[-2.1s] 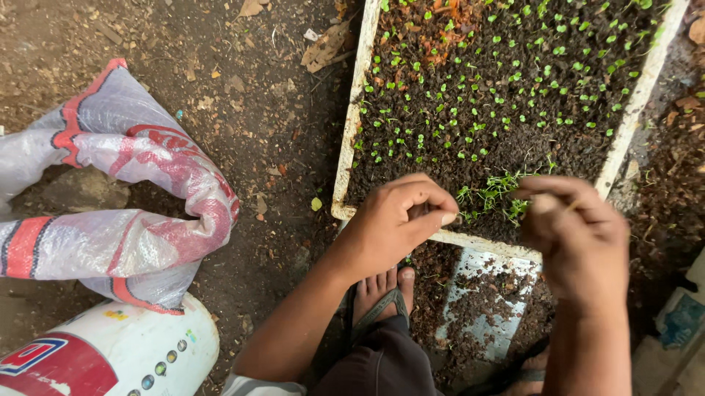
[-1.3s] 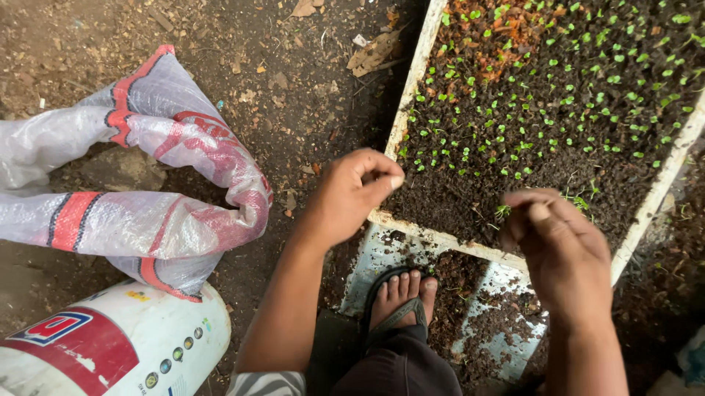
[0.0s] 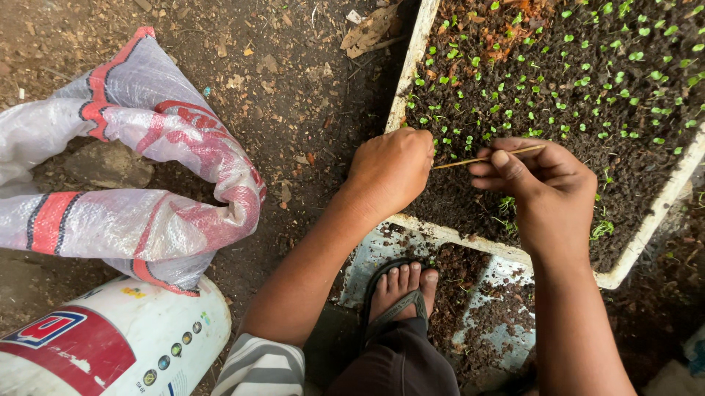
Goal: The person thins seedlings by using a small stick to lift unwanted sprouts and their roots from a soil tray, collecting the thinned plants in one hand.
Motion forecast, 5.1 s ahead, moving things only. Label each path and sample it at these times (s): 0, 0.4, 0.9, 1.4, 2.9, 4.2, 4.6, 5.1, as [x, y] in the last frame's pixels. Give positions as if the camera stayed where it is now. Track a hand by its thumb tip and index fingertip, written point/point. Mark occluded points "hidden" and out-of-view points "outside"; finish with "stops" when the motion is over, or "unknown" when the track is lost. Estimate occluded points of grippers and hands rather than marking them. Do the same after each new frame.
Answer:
thin wooden stick: [488, 157] [482, 159] [550, 171] [590, 209] [604, 245] [599, 234] [577, 236] [579, 214]
tiny green seedling: hidden hidden hidden [499, 221] [519, 231] [533, 232] [521, 228] [435, 165]
left hand: [422, 153]/[423, 160] [424, 159]/[425, 161] [418, 174]/[401, 189] [487, 220]/[489, 211] [525, 240]/[527, 232] [536, 244]/[537, 232] [509, 232]/[514, 230] [425, 166]/[428, 164]
right hand: [497, 156]/[495, 147] [485, 158]/[483, 152] [559, 172]/[562, 169] [602, 207]/[605, 200] [545, 250]/[546, 239] [548, 233]/[549, 226] [531, 239]/[538, 234] [608, 204]/[576, 189]

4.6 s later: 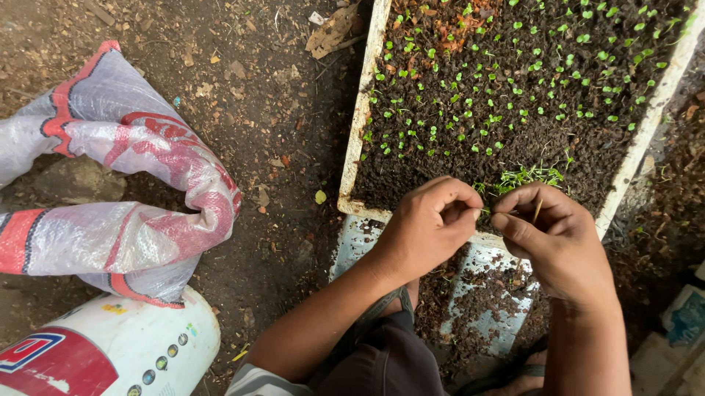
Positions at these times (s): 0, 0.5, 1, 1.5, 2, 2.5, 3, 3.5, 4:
thin wooden stick: [536, 215] [533, 192] [509, 171] [487, 153] [464, 154] [461, 155] [454, 157] [530, 161] [548, 186]
tiny green seedling: [484, 210] [396, 155] [411, 171] [412, 166] hidden hidden hidden hidden hidden
left hand: [473, 215]/[477, 213] [386, 157]/[389, 155] [396, 165]/[404, 170] [394, 160]/[403, 167] [401, 146]/[408, 156] [400, 145]/[410, 154] [391, 152]/[393, 149] [429, 203]/[425, 193] [465, 190]/[474, 182]
right hand: [495, 221]/[501, 216] [558, 179]/[529, 168] [572, 139]/[543, 111] [501, 152]/[497, 136] [473, 154]/[472, 141] [473, 156]/[471, 143] [459, 160]/[456, 152] [539, 163]/[543, 153] [566, 185]/[569, 174]

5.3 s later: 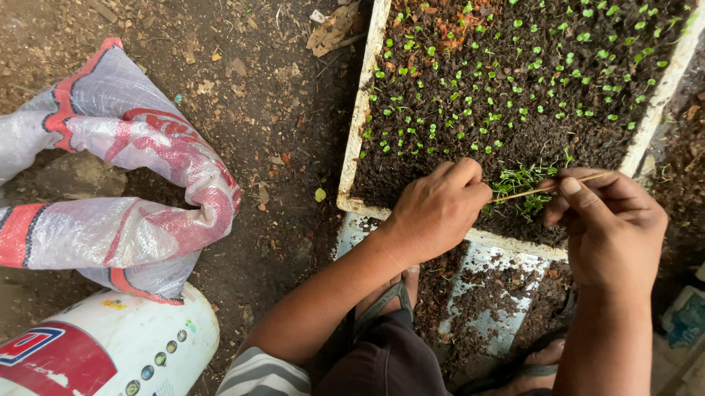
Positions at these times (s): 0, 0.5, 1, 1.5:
thin wooden stick: [551, 188] [594, 189] [520, 165] [492, 147]
left hand: [480, 198]/[475, 203] [470, 192]/[471, 190] [404, 146]/[411, 143] [413, 156]/[445, 151]
right hand: [565, 183]/[561, 185] [612, 177]/[617, 189] [529, 168]/[532, 155] [493, 149]/[493, 140]

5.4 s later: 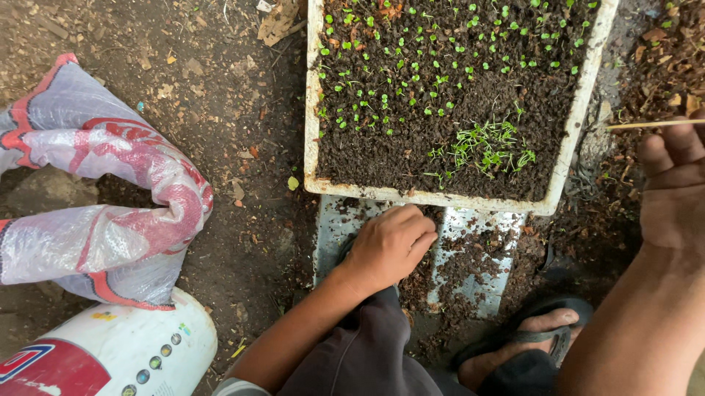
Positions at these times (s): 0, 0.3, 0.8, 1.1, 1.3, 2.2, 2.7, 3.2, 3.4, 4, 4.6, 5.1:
thin wooden stick: hidden [612, 144] [563, 159] [551, 168] [504, 167] [482, 134] [457, 99] [447, 100] [447, 101] [440, 109] [479, 114] [482, 158]
tiny green seedling: hidden hidden hidden [454, 196] [436, 191] hidden hidden hidden hidden hidden hidden hidden
left hand: [433, 235]/[428, 233] [444, 213]/[442, 206] [455, 208]/[459, 206] [442, 208]/[442, 200] [428, 196]/[424, 190] [376, 148]/[371, 153] [400, 144]/[400, 147] [396, 114]/[399, 122] [398, 114]/[399, 122] [395, 114]/[397, 110] [389, 176]/[378, 182] [438, 200]/[434, 186]

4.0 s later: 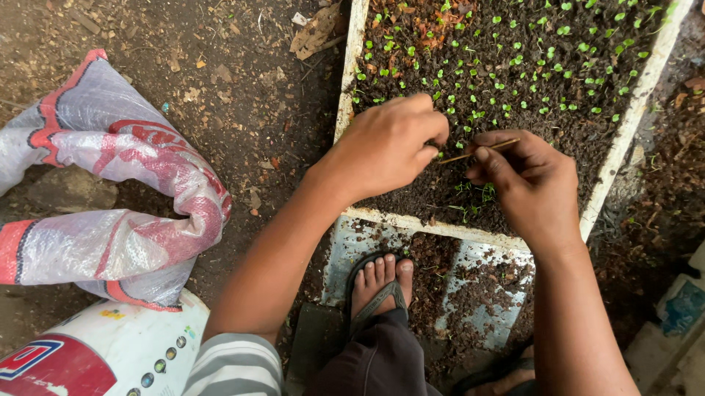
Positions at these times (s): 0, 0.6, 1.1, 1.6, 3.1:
thin wooden stick: [479, 152] [522, 163] [517, 203] [518, 204] [508, 146]
left hand: [431, 151]/[435, 148] [421, 214]/[408, 218] [464, 238]/[461, 224] [457, 223]/[457, 215] [440, 148]/[449, 155]
right hand: [479, 152]/[476, 146] [523, 169]/[525, 159] [524, 205]/[521, 194] [530, 204]/[526, 193] [510, 143]/[511, 146]

